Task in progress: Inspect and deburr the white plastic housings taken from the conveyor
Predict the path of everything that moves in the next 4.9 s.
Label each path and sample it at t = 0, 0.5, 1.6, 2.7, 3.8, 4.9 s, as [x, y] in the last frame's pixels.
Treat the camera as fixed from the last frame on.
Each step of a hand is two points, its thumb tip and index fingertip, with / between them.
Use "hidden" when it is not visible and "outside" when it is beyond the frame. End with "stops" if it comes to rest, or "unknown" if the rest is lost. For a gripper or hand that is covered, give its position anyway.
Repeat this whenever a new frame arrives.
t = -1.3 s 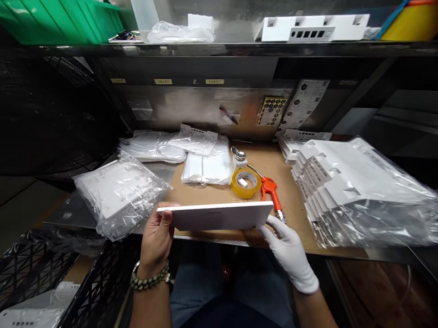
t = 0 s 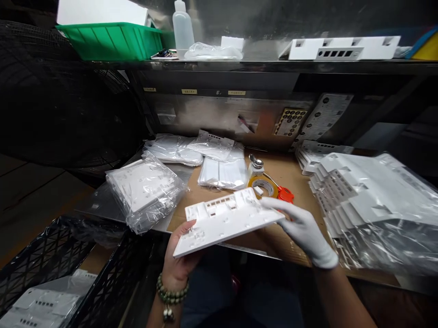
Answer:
white plastic housing: [228, 221] [213, 193] [219, 199] [205, 198] [202, 206] [212, 226]
small cotton swab: hidden hidden [211, 233] [225, 198] [264, 202] [249, 179]
left hand: [195, 218]/[210, 212] [193, 207]/[196, 192] [204, 210]/[206, 192] [178, 191]/[196, 180] [163, 205]/[181, 186] [180, 220]/[189, 213]
right hand: [271, 210]/[264, 200] [258, 183]/[257, 181] [223, 231]/[217, 226] [228, 197]/[227, 192] [270, 206]/[268, 201] [255, 181]/[253, 177]

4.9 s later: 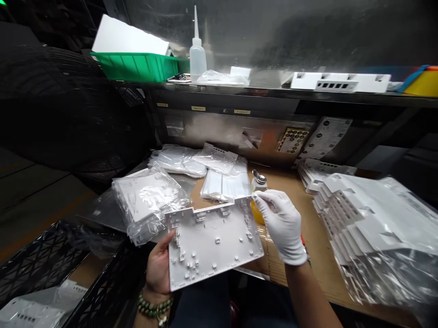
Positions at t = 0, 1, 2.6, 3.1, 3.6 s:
white plastic housing: [214, 242] [225, 237] [199, 291] [130, 317] [137, 288]
orange air blow gun: [303, 242] [303, 242] hidden outside [236, 297]
small cotton swab: [252, 195] [229, 204] hidden hidden hidden
left hand: [182, 233]/[192, 227] [217, 229]/[215, 208] [144, 291]/[152, 265] [115, 320]/[119, 314] [129, 317]/[127, 306]
right hand: [258, 197]/[256, 193] [236, 215]/[234, 208] unknown

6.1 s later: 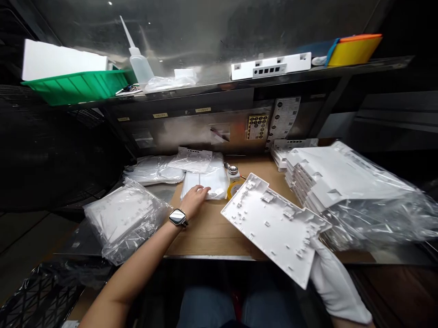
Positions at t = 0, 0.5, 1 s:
white plastic housing: [275, 226] [282, 221] [258, 231]
left hand: [204, 196]/[211, 191] [206, 191]/[200, 186] [213, 191]/[208, 180]
right hand: [308, 234]/[295, 224] [316, 238]/[304, 223] [279, 220]/[265, 215]

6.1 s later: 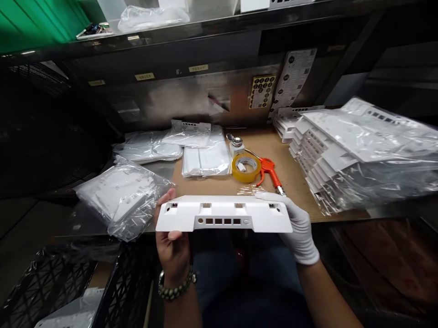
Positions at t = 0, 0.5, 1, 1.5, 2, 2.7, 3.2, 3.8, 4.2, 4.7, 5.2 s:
white plastic housing: [224, 214] [239, 213] [239, 208] [233, 209] [233, 206] [231, 212] [233, 241] [238, 239] [236, 219] [232, 208] [232, 212]
left hand: [172, 233]/[172, 195] [201, 238]/[184, 197] [186, 220]/[200, 205] [188, 235]/[196, 207] [202, 216]/[194, 201] [194, 208]/[192, 206] [171, 233]/[175, 217] [174, 232]/[176, 214] [176, 216]/[184, 208] [183, 217]/[194, 216] [167, 207]/[186, 195]
right hand: [264, 210]/[264, 197] [280, 208]/[274, 197] [283, 204]/[284, 191] [280, 205]/[271, 198] [276, 206]/[269, 196] [273, 210]/[265, 199] [292, 220]/[279, 205] [296, 221]/[284, 206] [287, 218]/[278, 205] [272, 210]/[268, 200] [272, 213]/[269, 207]

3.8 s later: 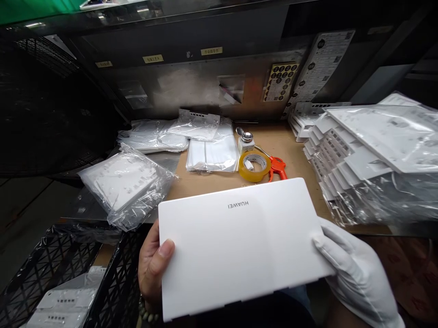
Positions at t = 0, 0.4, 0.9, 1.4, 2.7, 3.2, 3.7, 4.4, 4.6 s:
white plastic housing: [241, 246] [240, 223] [237, 210] [236, 214] [195, 192] [195, 192] [195, 192] [195, 198] [195, 198]
small cotton swab: hidden hidden hidden hidden [243, 137] [180, 235] [205, 221] [251, 191] [247, 196]
left hand: [171, 233]/[175, 212] [175, 214]/[185, 204] [182, 217]/[194, 216] [167, 202]/[188, 190] [158, 194]/[176, 180] unknown
right hand: [310, 233]/[295, 213] [298, 228]/[288, 211] [281, 216]/[277, 204] [280, 219]/[278, 213] [248, 135]/[248, 138] [190, 236]/[180, 233] [214, 220]/[207, 218] [256, 194]/[251, 190] [256, 194]/[250, 191]

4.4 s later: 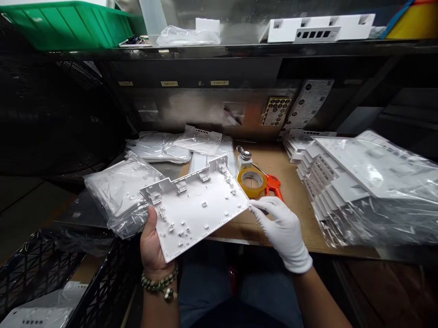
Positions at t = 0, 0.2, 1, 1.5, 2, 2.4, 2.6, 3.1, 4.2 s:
white plastic housing: [196, 209] [196, 209] [215, 225] [219, 217] [216, 218] [215, 215] [211, 213] [205, 215] [140, 296]
orange air blow gun: [274, 186] [274, 186] [274, 186] [274, 186] [274, 186] [275, 187] [275, 188] [275, 189] [217, 308]
small cotton swab: [249, 206] [245, 210] [255, 175] [223, 181] [204, 177] [251, 174] [252, 174] hidden hidden
left hand: [152, 206]/[170, 189] [153, 208]/[171, 189] [176, 219]/[183, 200] [202, 208]/[192, 192] [203, 201]/[196, 186] [161, 203]/[190, 191] [156, 203]/[187, 190] [159, 206]/[187, 191] [129, 317]/[129, 310]
right hand: [253, 209]/[249, 205] [253, 209]/[248, 205] [258, 178]/[256, 174] [230, 187]/[228, 180] [214, 176]/[210, 170] [249, 174]/[255, 177] [252, 175]/[253, 179] [276, 195]/[281, 191] outside/[217, 314]

